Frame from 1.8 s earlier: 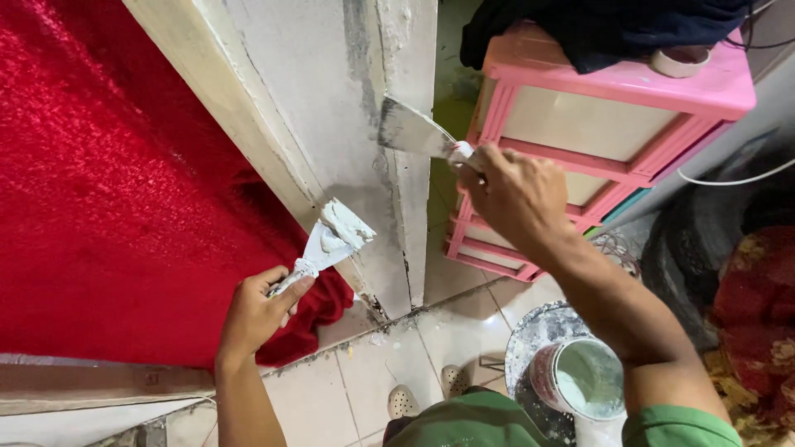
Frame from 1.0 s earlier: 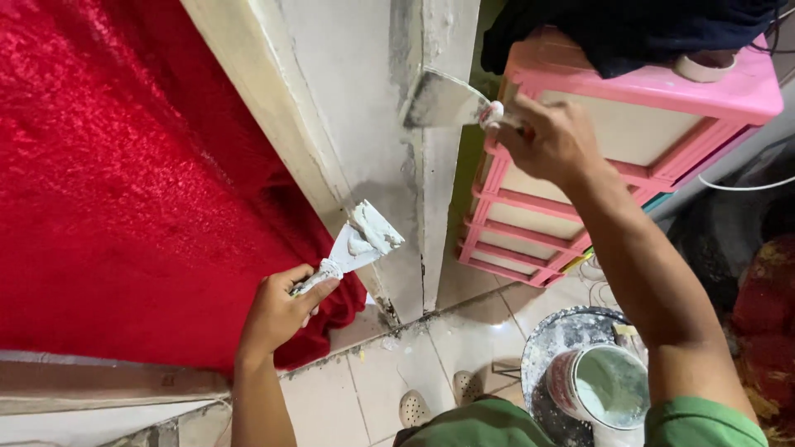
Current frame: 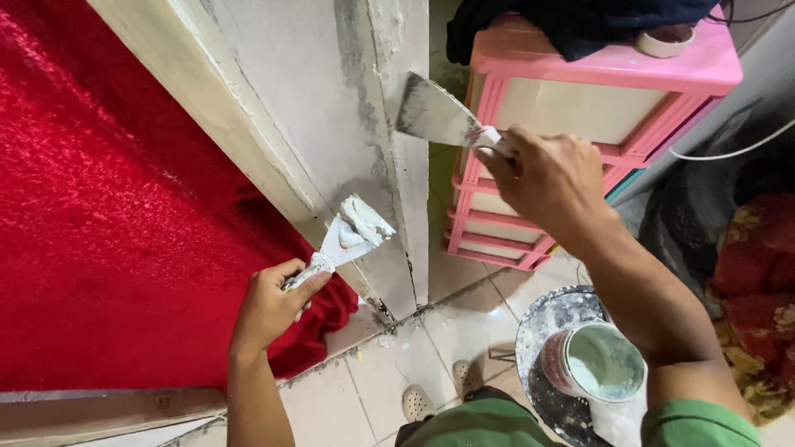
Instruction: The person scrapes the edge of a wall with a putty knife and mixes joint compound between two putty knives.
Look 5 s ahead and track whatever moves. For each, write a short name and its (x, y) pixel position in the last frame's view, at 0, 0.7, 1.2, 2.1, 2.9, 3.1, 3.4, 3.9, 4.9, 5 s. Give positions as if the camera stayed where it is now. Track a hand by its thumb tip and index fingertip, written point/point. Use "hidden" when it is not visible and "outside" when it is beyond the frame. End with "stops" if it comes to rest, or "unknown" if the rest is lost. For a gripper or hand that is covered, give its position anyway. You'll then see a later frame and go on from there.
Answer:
narrow putty knife loaded with compound: (333, 252) (324, 255) (332, 253) (315, 243) (318, 255) (317, 255) (326, 258) (323, 262) (313, 256) (313, 253)
wide putty knife with red and black handle: (467, 129) (472, 105) (448, 77) (451, 113) (492, 101) (493, 115) (444, 115) (489, 126) (455, 126) (445, 120)
left hand: (327, 274)/(316, 288) (319, 276)/(309, 289) (323, 276)/(312, 288) (309, 261)/(297, 275) (309, 276)/(295, 292) (309, 275)/(295, 291) (317, 280)/(302, 293) (314, 284)/(304, 295) (305, 279)/(295, 284) (305, 275)/(294, 285)
right hand: (483, 153)/(509, 151) (485, 126)/(514, 131) (473, 94)/(498, 84) (465, 135)/(502, 142) (503, 127)/(537, 136) (510, 138)/(533, 133) (463, 131)/(482, 114) (503, 142)/(532, 139) (475, 141)/(500, 130) (462, 135)/(487, 125)

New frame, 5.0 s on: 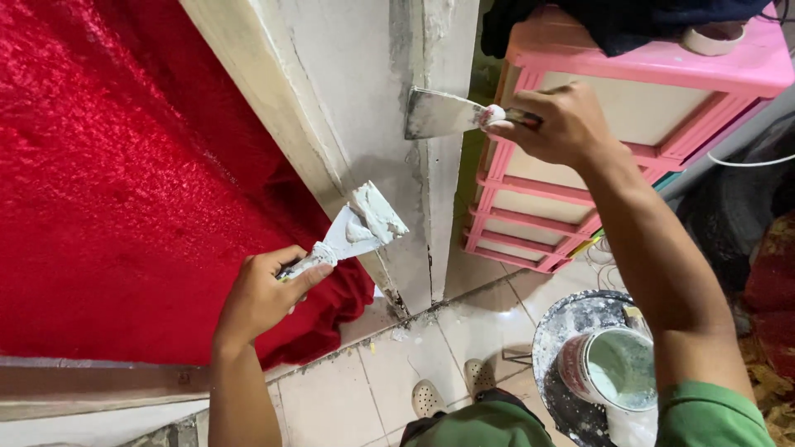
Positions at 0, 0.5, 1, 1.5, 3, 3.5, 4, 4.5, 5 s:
narrow putty knife loaded with compound: (335, 246) (348, 236) (356, 238) (365, 263) (376, 264) (364, 263) (344, 254) (329, 231) (302, 203)
wide putty knife with red and black handle: (473, 115) (514, 137) (491, 139) (484, 232) (466, 220) (483, 260) (513, 146) (540, 64) outside
left hand: (328, 268)/(315, 276) (339, 255)/(330, 265) (348, 256)/(337, 264) (355, 284)/(346, 292) (372, 280)/(358, 284) (360, 278)/(348, 289) (331, 274)/(324, 287) (315, 258)/(314, 270) (285, 233)/(283, 247)
right hand: (490, 131)/(517, 122) (527, 151)/(550, 142) (504, 157)/(538, 165) (499, 232)/(518, 247) (491, 239)/(493, 224) (516, 275)/(510, 262) (550, 165)/(529, 179) (582, 79)/(549, 114) (585, 0)/outside

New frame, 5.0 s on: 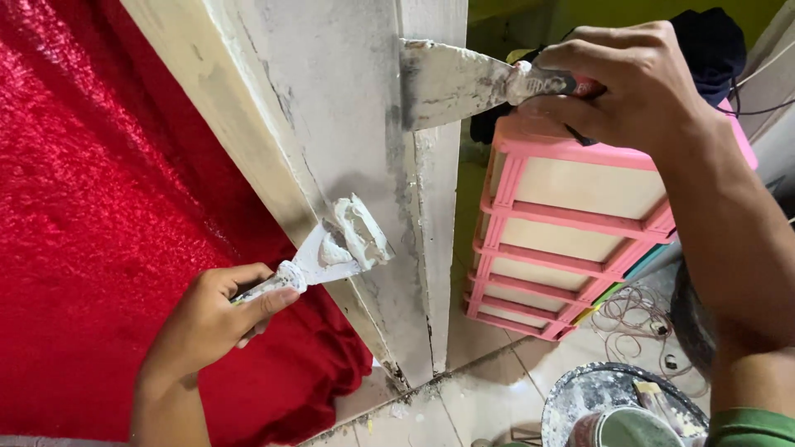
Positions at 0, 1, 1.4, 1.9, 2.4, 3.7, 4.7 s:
narrow putty knife loaded with compound: (307, 266) (321, 276) (321, 279) (324, 278) (360, 323) (372, 340) (372, 339)
wide putty knife with red and black handle: (499, 83) (476, 108) (505, 109) (521, 125) (478, 276) (492, 302) (488, 293)
left hand: (291, 293)/(287, 307) (308, 300)/(304, 309) (309, 303)/(305, 311) (311, 304)/(309, 309) (351, 341)/(337, 346) (364, 357)/(351, 379) (365, 359)/(356, 372)
right hand: (536, 106)/(539, 63) (499, 138)/(531, 120) (525, 138)/(558, 111) (539, 155)/(569, 135) (507, 291)/(499, 277) (516, 307)/(510, 321) (515, 308)/(512, 302)

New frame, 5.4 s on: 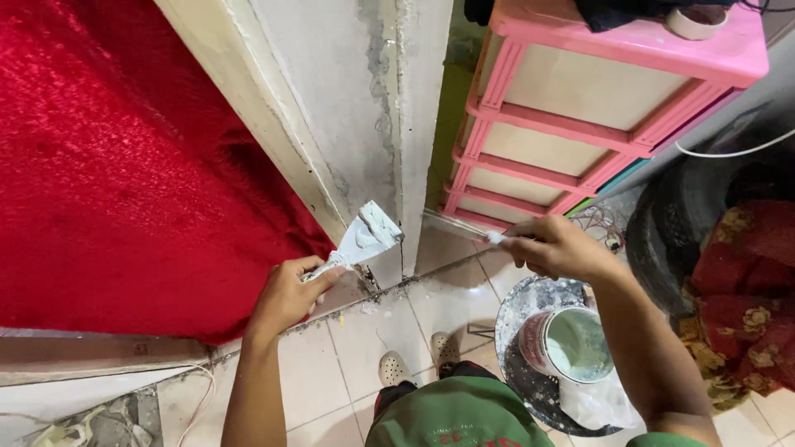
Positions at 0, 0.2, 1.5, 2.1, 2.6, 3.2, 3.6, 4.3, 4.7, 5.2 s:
narrow putty knife loaded with compound: (347, 253) (353, 259) (347, 256) (331, 223) (336, 219) (337, 223) (345, 223) (345, 234) stops
wide putty knife with red and black handle: (482, 233) (479, 225) (452, 247) (499, 167) (450, 184) (480, 208) (464, 229) (493, 216) (433, 207) (441, 242)
left hand: (340, 270)/(328, 286) (343, 274)/(339, 291) (342, 271)/(329, 284) (314, 244)/(317, 256) (326, 240)/(318, 254) (330, 243)/(320, 256) (336, 245)/(324, 245) (339, 254)/(322, 260) (344, 250)/(331, 247) (341, 254)/(325, 255)
right hand: (507, 244)/(508, 253) (509, 231)/(498, 248) (476, 258)/(474, 249) (537, 170)/(510, 202) (483, 191)/(484, 204) (511, 213)/(511, 233) (496, 227)/(489, 256) (525, 223)/(522, 257) (452, 222)/(470, 227) (466, 248)/(469, 247)

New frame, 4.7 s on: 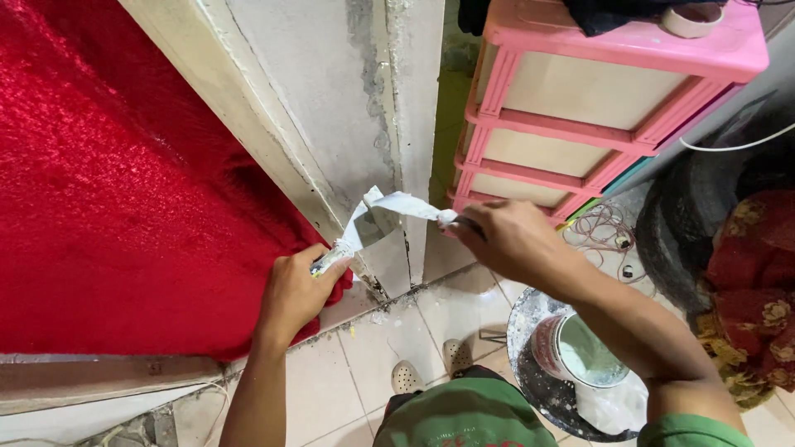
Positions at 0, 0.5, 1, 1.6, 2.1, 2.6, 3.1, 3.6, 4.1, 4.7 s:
narrow putty knife loaded with compound: (348, 242) (348, 245) (352, 261) (347, 265) (351, 249) (365, 247) (372, 258) (364, 266) (362, 266) (353, 264)
wide putty knife with red and black handle: (434, 214) (444, 248) (474, 219) (463, 249) (475, 235) (453, 241) (483, 220) (442, 225) (448, 232) (480, 233)
left hand: (347, 259)/(335, 256) (345, 262)/(329, 264) (340, 275)/(338, 293) (328, 283)/(330, 298) (339, 266)/(340, 282) (359, 266)/(355, 277) (366, 276)/(362, 288) (361, 282)/(352, 284) (353, 282)/(344, 286) (346, 280)/(338, 294)
right hand: (453, 228)/(471, 232) (469, 253)/(472, 252) (496, 226)/(482, 232) (483, 258)/(479, 250) (493, 253)/(503, 233) (467, 260)/(479, 250) (504, 234)/(513, 218) (462, 234)/(469, 226) (468, 234)/(478, 244) (502, 232)/(506, 254)

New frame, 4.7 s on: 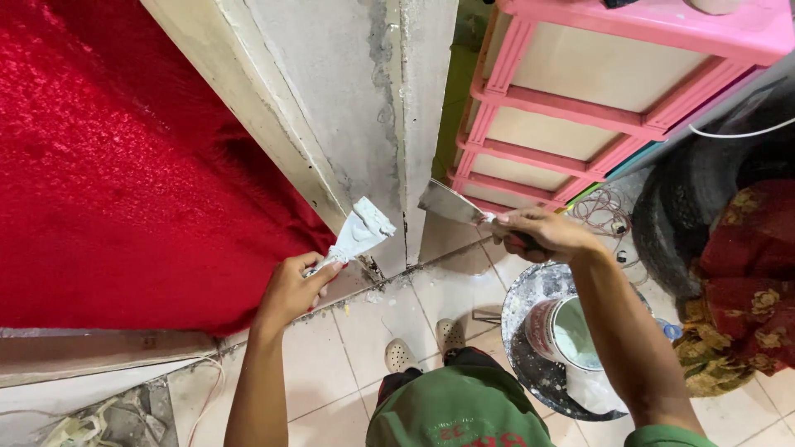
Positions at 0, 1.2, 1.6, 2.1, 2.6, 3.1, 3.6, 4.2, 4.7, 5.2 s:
narrow putty knife loaded with compound: (345, 248) (366, 251) (371, 254) (362, 251) (356, 244) (364, 247) (369, 250) (359, 236) (283, 196) (210, 117)
wide putty knife with red and black handle: (478, 217) (457, 219) (450, 227) (481, 225) (467, 231) (460, 227) (451, 217) (475, 208) (492, 106) outside
left hand: (338, 265)/(330, 280) (354, 268)/(353, 281) (356, 270)/(361, 280) (349, 270)/(348, 282) (346, 265)/(340, 278) (358, 265)/(354, 275) (359, 270)/(355, 277) (349, 259)/(346, 270) (257, 228)/(270, 240) (161, 153)/(182, 182)
right hand: (501, 216)/(505, 239) (485, 223)/(488, 248) (473, 239)/(464, 237) (502, 234)/(495, 233) (488, 248)/(493, 229) (480, 243)/(489, 231) (470, 235)/(476, 221) (489, 231)/(488, 221) (532, 132)/(501, 155) outside

